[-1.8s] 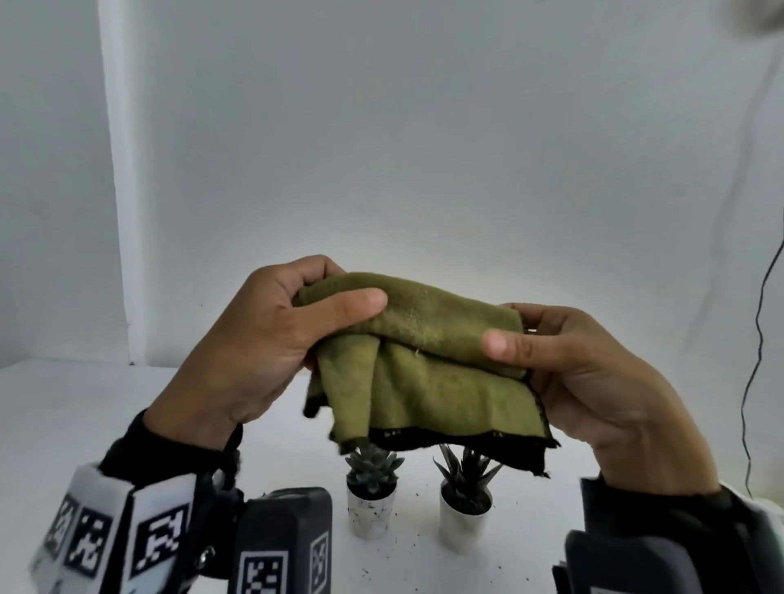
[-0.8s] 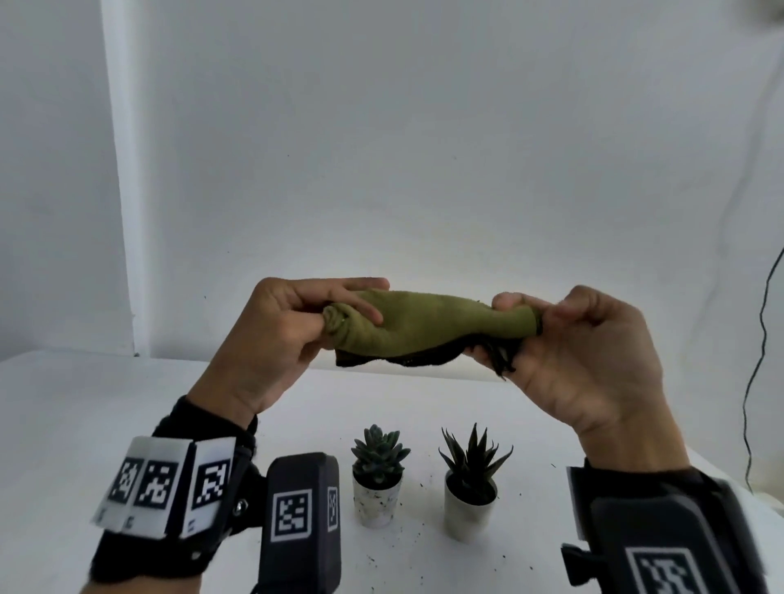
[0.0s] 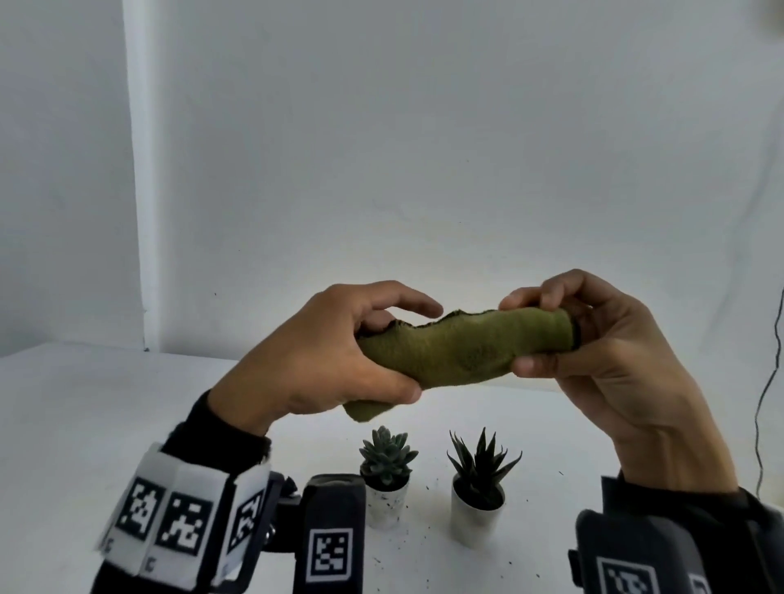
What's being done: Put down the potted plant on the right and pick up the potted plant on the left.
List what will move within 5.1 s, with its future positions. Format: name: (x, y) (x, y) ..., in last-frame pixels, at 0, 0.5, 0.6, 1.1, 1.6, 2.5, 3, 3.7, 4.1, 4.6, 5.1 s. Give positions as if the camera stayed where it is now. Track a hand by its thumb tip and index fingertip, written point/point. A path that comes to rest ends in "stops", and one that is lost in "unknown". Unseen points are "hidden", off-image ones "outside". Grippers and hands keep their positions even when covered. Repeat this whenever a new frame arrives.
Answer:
olive green rag with black edging: (463, 348) (463, 349) (456, 351) (429, 359) (421, 369) (455, 337) (453, 327) (429, 308) (425, 346) (433, 352) (437, 367)
left hand: (422, 400)/(452, 312) (467, 389)/(432, 372) (464, 326)/(432, 366) (422, 287)/(416, 316) (395, 280)/(402, 294) (417, 364)/(417, 282) (422, 290)/(392, 265) (356, 297)/(372, 236) (379, 334)/(379, 276) (387, 320)/(385, 318) (401, 368)/(404, 344)
right hand: (532, 387)/(551, 317) (542, 343)/(543, 289) (543, 326)/(531, 285) (505, 318)/(488, 315) (492, 318)/(495, 334) (492, 344)/(474, 270) (485, 328)/(481, 268) (516, 312)/(494, 263) (475, 374)/(485, 322) (492, 326)/(469, 325) (481, 376)/(470, 340)

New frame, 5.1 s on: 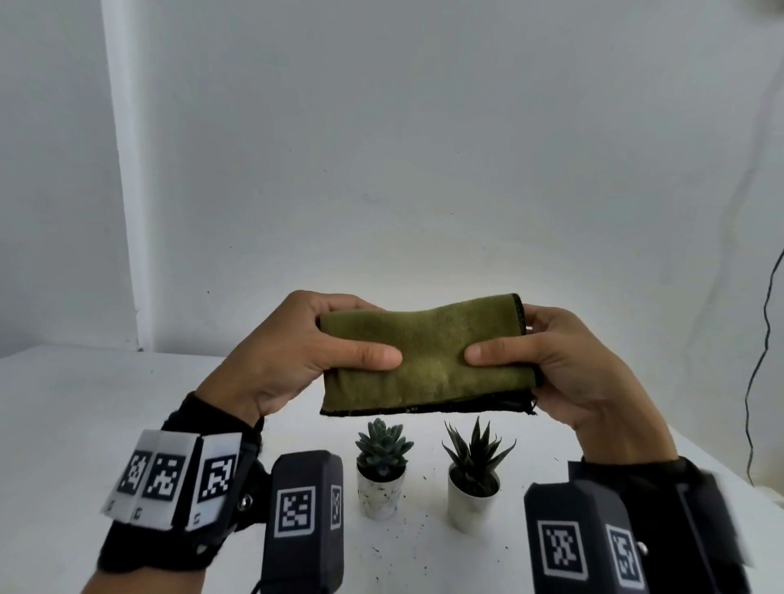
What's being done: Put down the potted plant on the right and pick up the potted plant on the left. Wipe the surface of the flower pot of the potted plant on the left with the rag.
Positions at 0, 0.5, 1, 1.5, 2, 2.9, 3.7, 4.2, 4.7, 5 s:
olive green rag with black edging: (429, 358) (431, 320) (436, 343) (444, 357) (490, 350) (522, 355) (485, 377) (467, 375) (468, 377) (466, 371)
rosette succulent in white pot: (382, 470) (382, 470) (382, 470) (382, 470) (382, 470) (392, 393) (393, 326) (382, 324) (387, 316) (391, 318)
left hand: (393, 359)/(396, 335) (395, 301)/(398, 316) (404, 306)/(388, 312) (396, 300)/(413, 282) (382, 360)/(381, 331) (405, 372)/(399, 345) (385, 303)/(383, 296) (377, 297)/(381, 298) (373, 288)/(376, 296) (401, 297)/(395, 298)
right hand: (472, 365)/(461, 330) (486, 302)/(485, 294) (505, 323)/(516, 302) (403, 410)/(406, 315) (484, 319)/(484, 305) (517, 272)/(493, 292) (461, 288)/(453, 318) (426, 303)/(432, 304) (432, 308)/(444, 320) (420, 304)/(428, 300)

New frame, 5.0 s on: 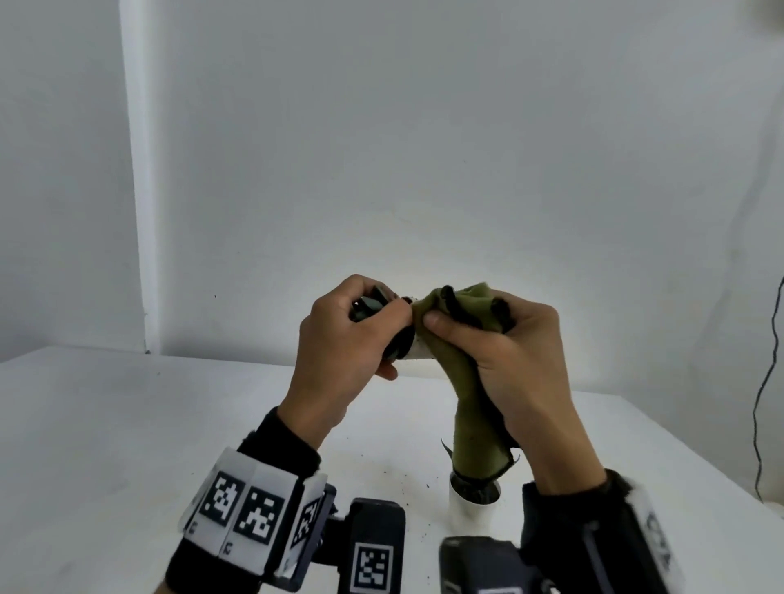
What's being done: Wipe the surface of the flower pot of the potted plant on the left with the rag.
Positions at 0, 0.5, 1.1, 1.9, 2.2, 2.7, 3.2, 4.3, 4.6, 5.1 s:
olive green rag with black edging: (472, 380) (498, 369) (483, 379) (486, 370) (458, 383) (524, 360) (460, 375) (467, 383) (461, 388) (468, 388)
rosette succulent in white pot: (399, 327) (401, 325) (384, 317) (396, 322) (400, 324) (391, 306) (404, 312) (401, 318) (416, 342) (402, 337)
left hand: (408, 305)/(401, 306) (398, 312)/(391, 303) (382, 304)/(376, 295) (399, 312)/(394, 301) (417, 323)/(410, 307) (391, 317)/(389, 292) (412, 328)/(410, 302) (411, 322)/(392, 290) (417, 350)/(413, 320) (401, 346)/(400, 317)
right hand: (426, 313)/(435, 309) (463, 300)/(474, 305) (454, 307)/(466, 319) (449, 294)/(458, 292) (440, 312)/(435, 318) (503, 277)/(510, 283) (438, 316)/(422, 305) (432, 330)/(426, 325) (448, 319)/(432, 315) (437, 328)/(430, 324)

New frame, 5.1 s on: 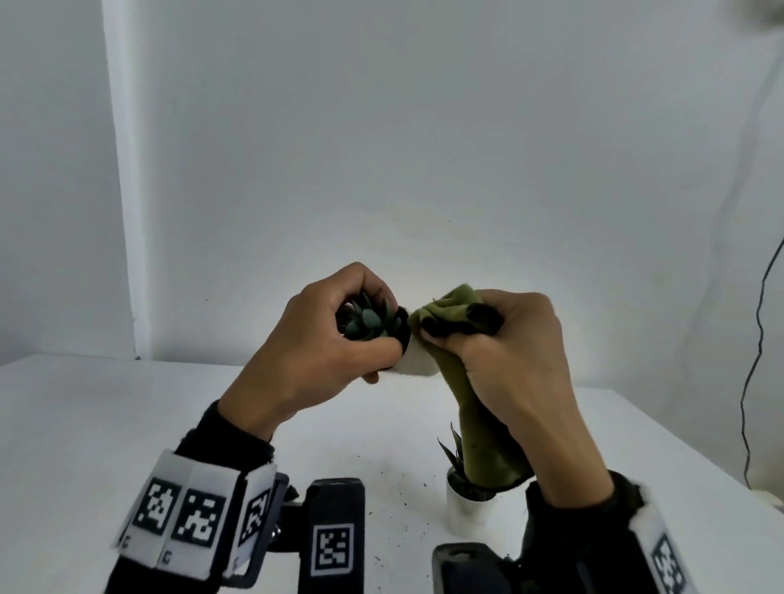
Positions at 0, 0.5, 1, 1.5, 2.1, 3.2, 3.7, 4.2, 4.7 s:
olive green rag with black edging: (463, 386) (482, 368) (473, 374) (473, 379) (494, 366) (479, 379) (511, 363) (453, 387) (443, 370)
rosette succulent in white pot: (397, 336) (367, 307) (388, 330) (401, 348) (391, 328) (387, 309) (402, 310) (378, 287) (377, 298)
left hand: (395, 346)/(394, 316) (369, 302)/(354, 284) (378, 333)/(376, 309) (388, 356)/(391, 320) (371, 358)/(389, 307) (386, 327)/(387, 282) (407, 342)/(402, 293) (394, 317)/(371, 272) (407, 332)/(378, 268)
right hand: (431, 326)/(424, 323) (444, 304)/(448, 295) (444, 303)/(450, 299) (440, 316)/(437, 308) (460, 313)/(453, 298) (441, 332)/(443, 325) (469, 295)/(477, 280) (417, 330)/(396, 336) (413, 310)/(395, 305)

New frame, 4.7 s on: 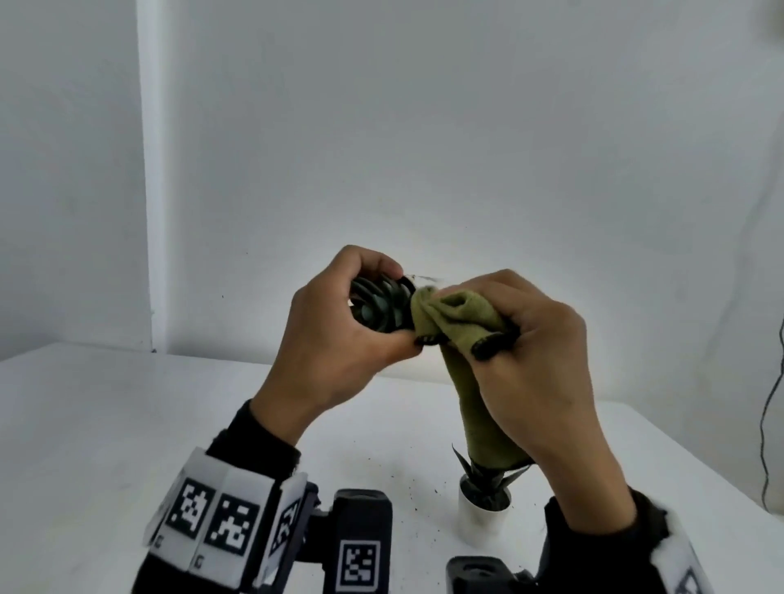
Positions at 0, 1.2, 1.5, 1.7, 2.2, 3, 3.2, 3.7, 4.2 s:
olive green rag with black edging: (468, 377) (500, 385) (501, 388) (487, 383) (552, 371) (502, 378) (456, 388) (553, 380) (553, 387)
rosette succulent in white pot: (402, 303) (432, 325) (423, 322) (418, 319) (412, 307) (413, 308) (406, 317) (416, 299) (415, 311)
left hand: (431, 337)/(404, 273) (430, 355)/(424, 309) (436, 350)/(426, 306) (422, 350)/(414, 307) (406, 346)/(399, 295) (407, 348)/(402, 296) (413, 355)/(411, 305) (415, 343)/(411, 276) (427, 355)/(409, 293)
right hand: (439, 316)/(422, 310) (491, 314)/(486, 316) (458, 319)/(458, 305) (466, 315)/(463, 315) (530, 279)/(540, 282) (491, 300)/(493, 303) (449, 323)/(442, 322) (541, 282)/(508, 285) (532, 290)/(491, 300)

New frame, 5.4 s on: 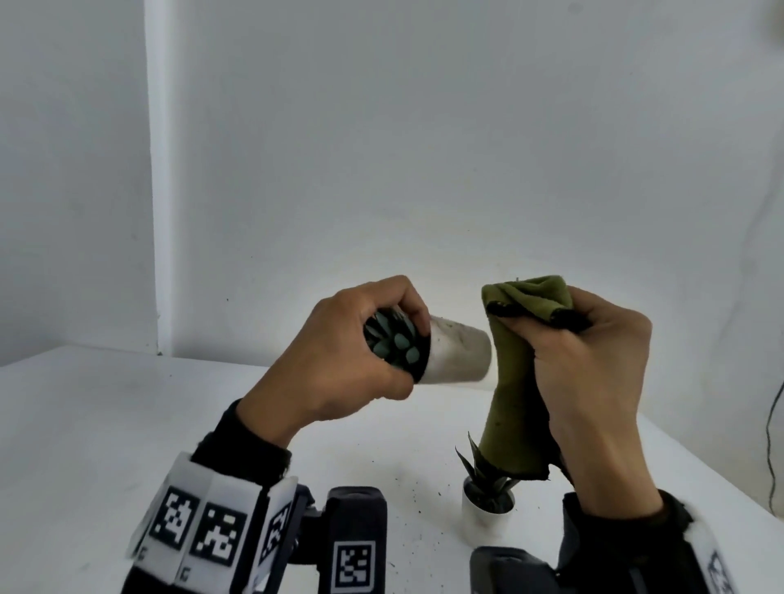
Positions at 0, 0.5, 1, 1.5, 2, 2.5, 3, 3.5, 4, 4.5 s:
olive green rag with black edging: (519, 374) (499, 380) (487, 378) (493, 377) (456, 392) (498, 372) (498, 372) (482, 376) (482, 379) (518, 368)
rosette succulent in white pot: (430, 347) (423, 334) (403, 321) (405, 326) (400, 346) (397, 313) (406, 320) (403, 319) (418, 324) (414, 321)
left hand: (408, 387)/(425, 336) (414, 377)/(429, 318) (415, 365)/(412, 308) (402, 372)/(408, 311) (388, 380)/(414, 333) (393, 359)/(395, 298) (392, 367)/(404, 308) (398, 356)/(406, 301) (405, 360)/(423, 318) (401, 359)/(409, 313)
right hand: (496, 309)/(503, 299) (483, 313)/(479, 301) (453, 321)/(457, 298) (465, 309)/(478, 301) (434, 319)/(429, 318) (465, 310)/(479, 297) (478, 303)/(489, 296) (473, 307)/(476, 306) (486, 313)/(485, 327) (499, 295)/(508, 285)

